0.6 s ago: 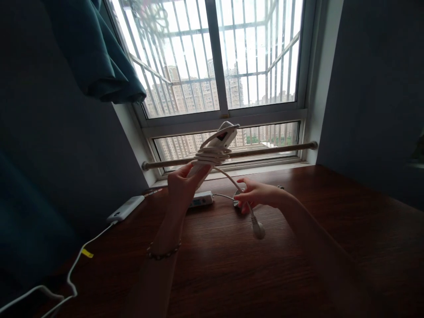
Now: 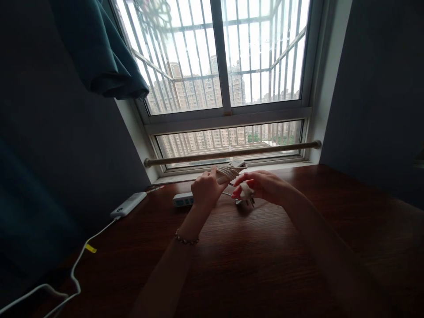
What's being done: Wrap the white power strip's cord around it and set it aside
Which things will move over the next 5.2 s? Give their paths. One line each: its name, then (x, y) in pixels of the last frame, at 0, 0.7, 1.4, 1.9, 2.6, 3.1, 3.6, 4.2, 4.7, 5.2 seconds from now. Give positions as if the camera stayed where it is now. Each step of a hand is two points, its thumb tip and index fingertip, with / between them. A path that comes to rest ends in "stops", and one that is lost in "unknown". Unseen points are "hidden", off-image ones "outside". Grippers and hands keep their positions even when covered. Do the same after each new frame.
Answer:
white power strip with wrapped cord: (225, 175) (237, 187) (282, 223) (268, 201) (216, 153) (225, 160) (233, 163) (226, 164) stops
left hand: (229, 180)/(215, 166) (241, 196)/(236, 178) (266, 235)/(263, 184) (259, 212)/(265, 186) (205, 159)/(233, 164) (214, 161)/(236, 169) (215, 164)/(244, 172) (210, 171)/(227, 174) (223, 174)/(233, 179) (230, 177)/(240, 181)
right hand: (244, 175)/(236, 184) (270, 162)/(251, 171) (258, 183)/(266, 183) (250, 172)/(258, 178) (256, 171)/(252, 167) (250, 190)/(243, 175) (273, 147)/(261, 158) (248, 173)/(264, 175) (245, 177)/(269, 183) (241, 173)/(261, 183)

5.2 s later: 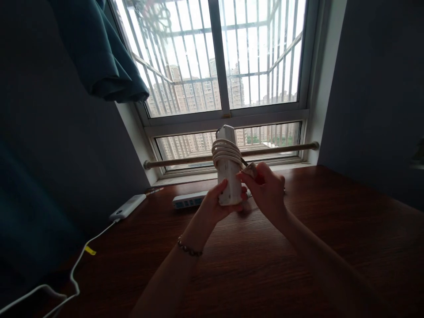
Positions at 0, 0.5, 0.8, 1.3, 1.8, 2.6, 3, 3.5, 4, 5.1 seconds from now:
white power strip with wrapped cord: (228, 165) (233, 162) (235, 169) (234, 171) (236, 175) (216, 164) (212, 164) (215, 165) (240, 168) (390, 208)
left hand: (229, 179)/(239, 182) (251, 192)/(249, 172) (247, 188)/(252, 181) (246, 185)/(249, 181) (242, 181)/(250, 181) (211, 174)/(225, 164) (210, 171)/(217, 163) (217, 173)/(220, 165) (260, 204)/(248, 186) (277, 242)/(281, 225)
right hand: (239, 174)/(259, 185) (248, 165)/(261, 176) (246, 166)/(262, 175) (248, 168)/(258, 175) (244, 169)/(251, 168) (238, 179)/(236, 172) (232, 184)/(234, 172) (232, 183)/(232, 176) (257, 180)/(256, 169) (416, 228)/(420, 230)

